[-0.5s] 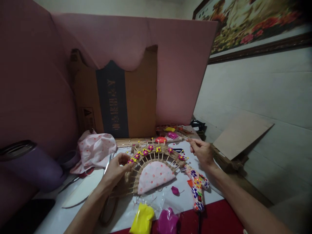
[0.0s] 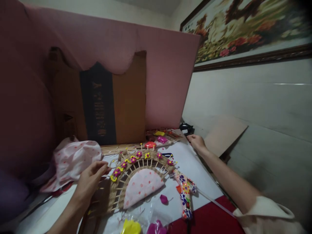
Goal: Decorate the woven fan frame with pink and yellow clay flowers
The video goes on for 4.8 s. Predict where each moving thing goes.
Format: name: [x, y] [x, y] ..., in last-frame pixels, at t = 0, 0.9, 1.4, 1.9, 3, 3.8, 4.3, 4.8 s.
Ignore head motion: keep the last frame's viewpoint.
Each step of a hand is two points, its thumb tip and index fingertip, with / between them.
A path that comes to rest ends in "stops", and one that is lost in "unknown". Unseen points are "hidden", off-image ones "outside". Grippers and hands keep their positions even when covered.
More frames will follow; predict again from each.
left hand: [111, 163]/[108, 165] [112, 165]/[110, 166] [112, 165]/[111, 167] [113, 164]/[111, 167] [89, 162]/[91, 167] [94, 162]/[100, 164] [99, 166]/[104, 169] [105, 163]/[105, 177]

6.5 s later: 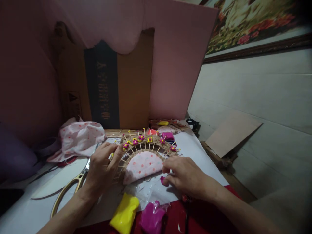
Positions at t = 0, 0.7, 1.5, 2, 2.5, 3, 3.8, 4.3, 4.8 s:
lump of magenta clay: [163, 179] [158, 179] [151, 179] [151, 179] [150, 180] [157, 179] [151, 191] stops
left hand: [122, 147]/[123, 153] [154, 179]/[152, 194] [151, 172]/[151, 190] [154, 179]/[151, 184] [153, 178]/[149, 179] [144, 163]/[142, 165] [111, 140]/[105, 136] [120, 151]/[114, 146] [120, 151]/[115, 146]
right hand: [166, 178]/[166, 176] [157, 184]/[153, 187] [155, 181]/[153, 182] [153, 183]/[151, 186] [154, 181]/[149, 177] [156, 180]/[158, 180] [159, 184]/[155, 183] stops

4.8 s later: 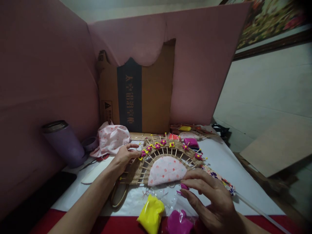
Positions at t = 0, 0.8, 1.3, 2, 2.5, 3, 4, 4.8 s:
small pinch of magenta clay: [184, 186] [185, 186] [185, 186] [185, 186] [185, 186] [185, 186] [182, 179] [177, 180]
left hand: [145, 152]/[140, 147] [143, 154]/[140, 147] [142, 154]/[140, 146] [142, 154]/[140, 146] [142, 154]/[140, 147] [143, 154]/[141, 147] [170, 169]/[171, 167] [180, 182]/[179, 187]
right hand: [187, 190]/[183, 188] [187, 190]/[183, 187] [187, 189]/[184, 187] [187, 189]/[184, 187] [188, 189]/[184, 186] [188, 188]/[183, 186] [186, 182]/[181, 179] [186, 185]/[179, 180]

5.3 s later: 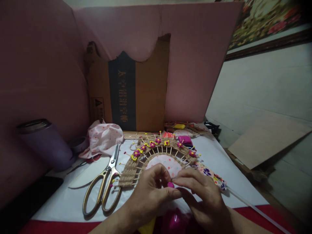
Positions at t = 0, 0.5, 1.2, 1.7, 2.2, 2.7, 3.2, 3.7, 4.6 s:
lump of magenta clay: [177, 192] [177, 192] [177, 192] [177, 192] [177, 192] [177, 190] [174, 178] [169, 171] hidden
small pinch of magenta clay: [171, 185] [168, 177] [168, 177] [168, 177] [167, 174] hidden hidden hidden hidden
left hand: [183, 189]/[171, 188] [174, 179]/[168, 182] [174, 180]/[173, 178] [177, 184]/[171, 173] [175, 177]/[172, 171] [171, 177]/[170, 173] [175, 181]/[175, 176] [168, 169]/[168, 177] [173, 177]/[177, 178]
right hand: [182, 188]/[174, 185] [183, 185]/[176, 182] [183, 185]/[175, 183] [181, 185]/[175, 184] [184, 182]/[177, 181] [180, 188]/[179, 186] [175, 177]/[177, 181] [176, 182]/[175, 185] [182, 174]/[175, 167]

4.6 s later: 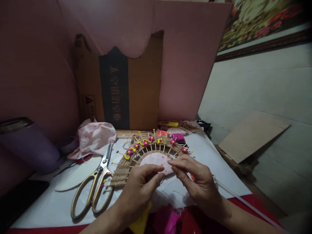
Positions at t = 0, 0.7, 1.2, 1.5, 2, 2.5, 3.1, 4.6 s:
bag of yellow clay: [140, 219] [140, 219] [140, 219] [140, 219] [134, 219] [133, 220] [147, 191] [150, 179]
left hand: [165, 174]/[169, 175] [149, 155]/[147, 154] [146, 152]/[144, 152] [138, 147]/[142, 147] [136, 152]/[141, 149] [138, 152]/[142, 149] [161, 169]/[154, 174] [163, 174]/[161, 173]
right hand: [174, 171]/[166, 165] [167, 185]/[163, 184] [168, 183]/[157, 180] [155, 196]/[154, 197] [150, 190]/[149, 191] [151, 189]/[151, 192] [161, 169]/[161, 175] [163, 170]/[155, 163]

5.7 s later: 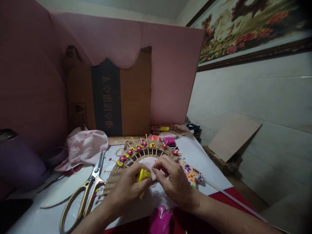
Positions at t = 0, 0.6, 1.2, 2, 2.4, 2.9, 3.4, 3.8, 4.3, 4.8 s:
bag of yellow clay: [143, 181] [144, 180] [144, 177] [157, 203] [161, 208] [139, 197] [146, 180] [143, 182] [144, 186] [144, 188]
left hand: [151, 178]/[153, 177] [152, 178]/[154, 177] [154, 177]/[153, 181] [156, 178]/[159, 179] [154, 180]/[150, 187] [149, 181]/[147, 180] [159, 190]/[156, 177] [153, 191]/[150, 188] [150, 193]/[149, 189] [152, 197]/[151, 193]
right hand: [156, 169]/[155, 172] [157, 171]/[155, 174] [157, 175]/[158, 178] [156, 174]/[157, 180] [156, 177]/[159, 184] [155, 182]/[156, 186] [155, 177]/[157, 182] [156, 178]/[151, 185] [151, 187]/[146, 190] [150, 192]/[153, 195]

